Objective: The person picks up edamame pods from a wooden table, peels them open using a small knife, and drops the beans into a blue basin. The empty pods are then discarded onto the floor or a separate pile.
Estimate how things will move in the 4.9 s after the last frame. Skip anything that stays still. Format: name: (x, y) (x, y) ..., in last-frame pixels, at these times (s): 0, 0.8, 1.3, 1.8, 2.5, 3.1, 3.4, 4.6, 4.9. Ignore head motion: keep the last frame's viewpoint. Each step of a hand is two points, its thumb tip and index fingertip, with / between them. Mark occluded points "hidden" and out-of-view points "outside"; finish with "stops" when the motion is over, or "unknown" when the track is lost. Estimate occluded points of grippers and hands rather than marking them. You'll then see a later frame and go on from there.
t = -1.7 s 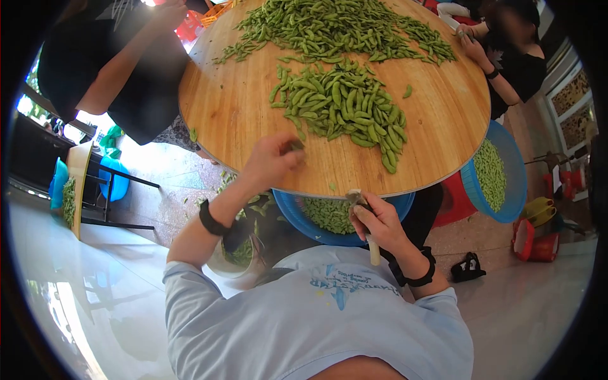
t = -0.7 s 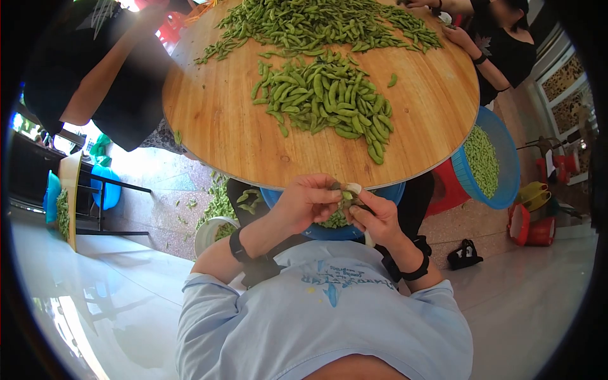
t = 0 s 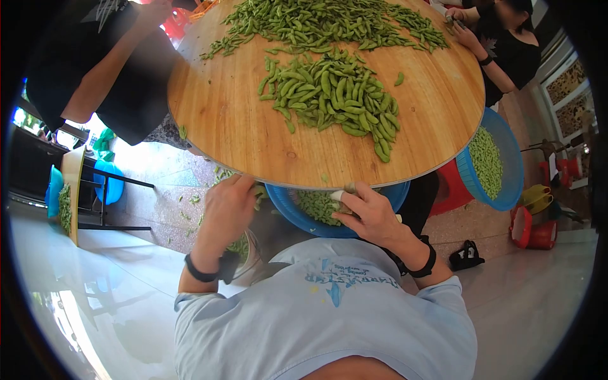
small knife with cream handle: (359, 218) (366, 219) (365, 222) (367, 214) (371, 207) (371, 218) (363, 218) (369, 228) (367, 232)
green edamame pod: (291, 125) (298, 132) (348, 179) (348, 189) hidden hidden hidden hidden hidden
green edamame pod: hidden hidden (281, 112) (281, 112) (281, 112) (280, 115) (332, 163) (351, 179) (350, 179)
left hand: (255, 188)/(254, 181) (300, 139)/(300, 134) (340, 185)/(343, 180) (341, 181)/(345, 181) (269, 179)/(268, 175) (277, 131)/(278, 121) (317, 175)/(317, 159) (335, 193)/(341, 182) (341, 190)/(341, 177)
right hand: (341, 213)/(343, 200) (351, 201)/(344, 184) (358, 195)/(345, 174) (356, 195)/(351, 173) (355, 204)/(356, 195) (357, 202)/(351, 187) (355, 191)/(341, 175) (362, 193)/(348, 182) (358, 191)/(346, 181)

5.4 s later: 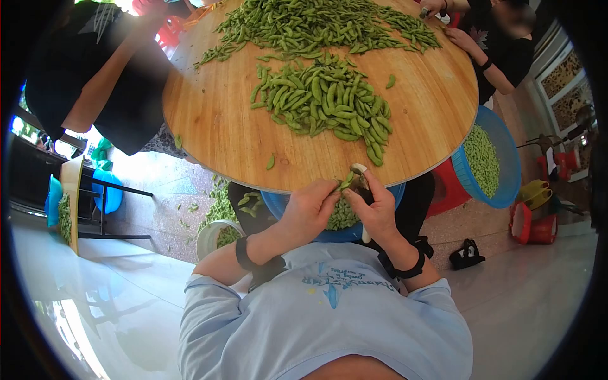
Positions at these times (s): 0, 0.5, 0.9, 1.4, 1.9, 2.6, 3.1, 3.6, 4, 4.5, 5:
small knife with cream handle: (365, 211) (360, 210) (359, 211) (358, 212) (357, 214) (364, 222) (361, 226) (362, 224) (369, 231) (364, 233) (364, 207)
green edamame pod: (347, 181) (345, 206) (339, 216) (339, 213) hidden hidden hidden hidden hidden hidden hidden
small green edamame pod: (271, 161) (271, 161) (271, 161) (271, 161) (248, 165) hidden hidden hidden hidden hidden hidden
green edamame pod: hidden hidden hidden hidden hidden (260, 111) (342, 183) (341, 182) (344, 189) (339, 191) (346, 191)
left hand: (336, 195)/(336, 189) (338, 217)/(340, 207) (336, 217)/(339, 218) (336, 218)/(341, 199) (240, 176)/(244, 164) (263, 119)/(263, 114) (332, 185)/(335, 186) (330, 184)/(332, 181) (338, 193)/(339, 186) (337, 195)/(335, 191) (338, 188)/(341, 183)
right hand: (348, 194)/(353, 171) (354, 207)/(352, 192) (346, 222)/(344, 212) (355, 214)/(354, 202) (352, 212)/(350, 204) (351, 207)/(344, 186) (350, 198)/(338, 173) (349, 198)/(339, 176) (356, 198)/(341, 188) (352, 201)/(339, 195) (352, 203)/(347, 181)

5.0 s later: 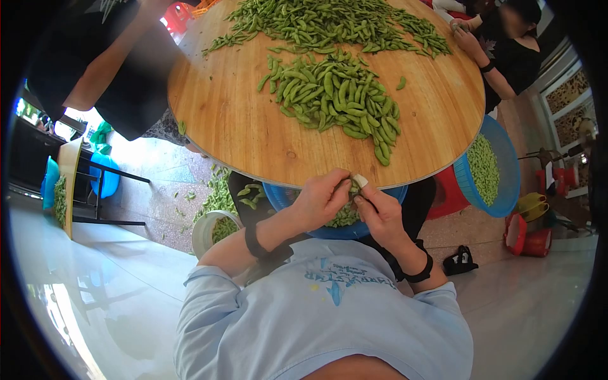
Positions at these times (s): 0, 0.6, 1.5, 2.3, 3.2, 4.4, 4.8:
small knife with cream handle: (371, 206) (387, 218) (362, 207) (369, 227) (372, 233) (371, 198) (362, 208)
green edamame pod: hidden hidden (284, 95) (349, 173) (354, 181) (357, 187) (345, 209)
left hand: (346, 185)/(349, 180) (346, 180)/(355, 178) (285, 101)/(281, 93) (335, 181)/(340, 179) (342, 190)/(346, 185) (345, 204)/(349, 196) (337, 212)/(340, 211)
right hand: (359, 201)/(355, 179) (371, 203)/(367, 179) (350, 208)/(348, 181) (362, 192)/(345, 171) (365, 188)/(353, 181) (359, 191)/(366, 166) (359, 208)/(360, 198)

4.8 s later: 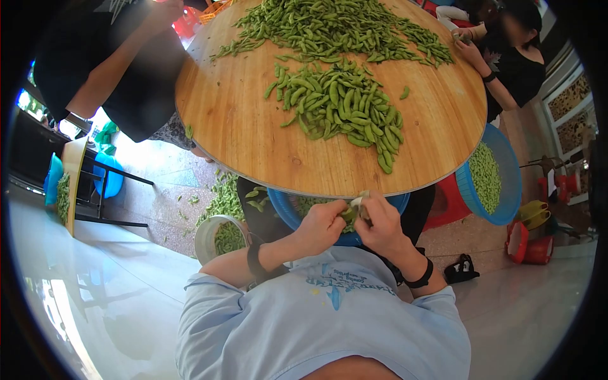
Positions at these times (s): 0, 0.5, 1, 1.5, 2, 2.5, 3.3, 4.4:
small knife with cream handle: (365, 214) (370, 214) (363, 212) (358, 215) (371, 223) (373, 230) (373, 238) (373, 200)
green edamame pod: (349, 215) (354, 218) (316, 213) hidden hidden hidden hidden hidden
green edamame pod: hidden hidden hidden (302, 118) (358, 169) (359, 178) (359, 185) (361, 197)
left hand: (341, 218)/(343, 217) (343, 223)/(350, 220) (311, 227)/(315, 215) (295, 127)/(303, 120) (348, 179)/(351, 173) (348, 186)/(350, 182) (341, 196)/(347, 186) (353, 211)/(356, 202)
right hand: (362, 214)/(363, 205) (368, 217)/(368, 207) (357, 215)/(359, 205) (348, 220)/(351, 209) (368, 189)/(357, 166) (365, 194)/(351, 181) (368, 194)/(355, 185) (364, 200)/(367, 182)

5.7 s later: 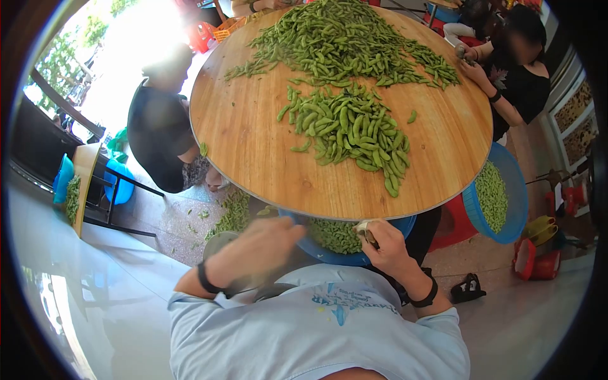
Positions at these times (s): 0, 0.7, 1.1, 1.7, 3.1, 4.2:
curved green edamame pod: (301, 147) (301, 148) (338, 190) (359, 207) hidden hidden
short green edamame pod: hidden (308, 158) (308, 158) (308, 158) (324, 175) (357, 207)
left hand: (289, 244)/(294, 235) (296, 153)/(305, 145) (344, 203)/(342, 193) (351, 210)/(348, 197) (318, 186)/(321, 177) (349, 210)/(341, 188)
right hand: (364, 236)/(366, 226) (365, 233)/(364, 214) (365, 217)/(354, 197) (365, 220)/(355, 198) (368, 229)/(364, 208) (361, 220)/(352, 198)

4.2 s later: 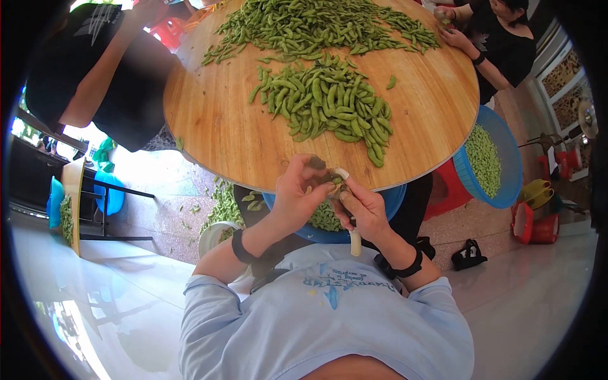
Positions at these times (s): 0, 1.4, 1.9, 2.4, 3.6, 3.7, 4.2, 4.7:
small knife with cream handle: (353, 225) (383, 219) (384, 221) (368, 220) (371, 228) (371, 227) (369, 217) (367, 208)
green edamame pod: (374, 159) (380, 160) (376, 170) (358, 175) (350, 184) (350, 184) (347, 193) (313, 204)
left hand: (330, 186)/(319, 163) (369, 164)/(376, 157) (363, 176)/(367, 167) (351, 180)/(353, 172) (346, 193)/(346, 192) (344, 192)/(345, 190) (339, 189)/(345, 189) (300, 208)/(305, 200)
right hand: (344, 196)/(333, 173) (376, 206)/(371, 188) (386, 186)/(375, 170) (363, 189)/(353, 169) (360, 202)/(347, 178) (359, 201)/(348, 179) (356, 203)/(348, 182) (356, 209)/(356, 194)

